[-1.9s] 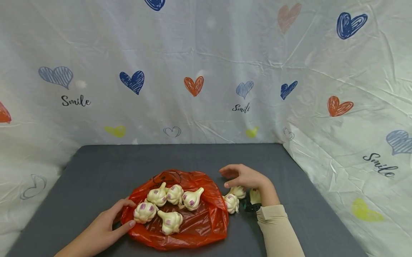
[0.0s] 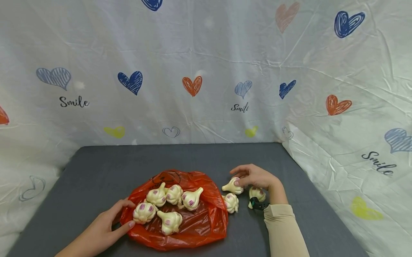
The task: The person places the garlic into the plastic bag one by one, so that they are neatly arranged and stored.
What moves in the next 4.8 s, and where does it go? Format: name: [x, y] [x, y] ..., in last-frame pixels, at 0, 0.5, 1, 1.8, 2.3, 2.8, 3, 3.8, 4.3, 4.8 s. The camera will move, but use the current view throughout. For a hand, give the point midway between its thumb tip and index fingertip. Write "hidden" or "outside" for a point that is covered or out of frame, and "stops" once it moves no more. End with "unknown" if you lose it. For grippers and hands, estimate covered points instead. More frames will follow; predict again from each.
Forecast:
white garlic bulb with purple marks: [235, 186] [234, 181] [231, 178] [227, 178] [225, 178] [222, 179] [220, 180] [213, 184] [206, 188] [200, 194]
right hand: [231, 179] [231, 175] [229, 173] [225, 174] [223, 175] [220, 176] [217, 177] [209, 182] [201, 187] [194, 192]

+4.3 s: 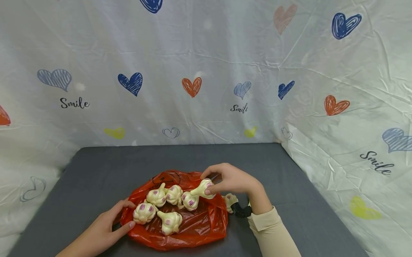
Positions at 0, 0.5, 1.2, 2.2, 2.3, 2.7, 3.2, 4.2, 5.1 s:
white garlic bulb with purple marks: [205, 188] [200, 194] [191, 202] [185, 207] [185, 207] [191, 220] stops
right hand: [201, 187] [194, 192] [186, 199] [179, 209] [179, 210] [179, 209] [180, 207] [201, 188] [224, 191]

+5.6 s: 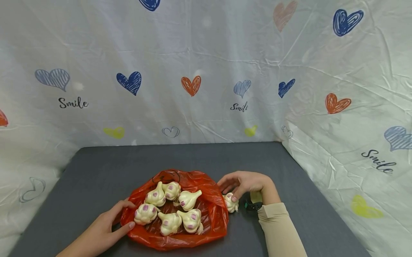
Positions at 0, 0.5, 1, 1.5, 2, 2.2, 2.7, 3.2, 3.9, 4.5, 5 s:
white garlic bulb with purple marks: [230, 202] [230, 199] [231, 195] [230, 184] [227, 180] [224, 180] [214, 186] [206, 192] [199, 199] stops
right hand: [221, 194] [225, 192] [226, 188] [229, 178] [227, 174] [225, 174] [213, 181] [204, 187] [192, 196] [192, 193] [194, 191]

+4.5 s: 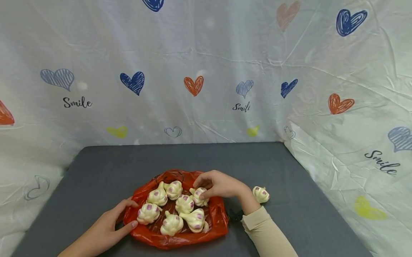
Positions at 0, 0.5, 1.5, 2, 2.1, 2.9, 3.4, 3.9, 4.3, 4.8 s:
right hand: [194, 193] [196, 191] [212, 165] [229, 162] [234, 162] [252, 179] [255, 192] [256, 196] [256, 196] [251, 194]

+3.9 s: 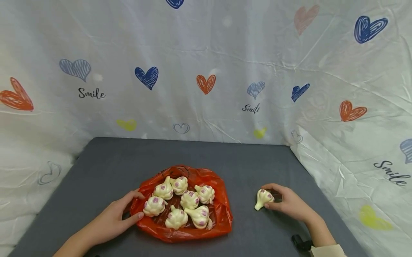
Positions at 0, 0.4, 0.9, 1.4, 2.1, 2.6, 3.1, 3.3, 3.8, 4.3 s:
white garlic bulb with purple marks: [264, 198] [264, 199] [259, 196] [251, 195] [232, 198] [218, 204] [211, 207] [208, 208] [207, 211] [210, 217]
right hand: [261, 197] [261, 198] [256, 195] [249, 194] [229, 198] [216, 203] [207, 206] [205, 208] [202, 210] [204, 215]

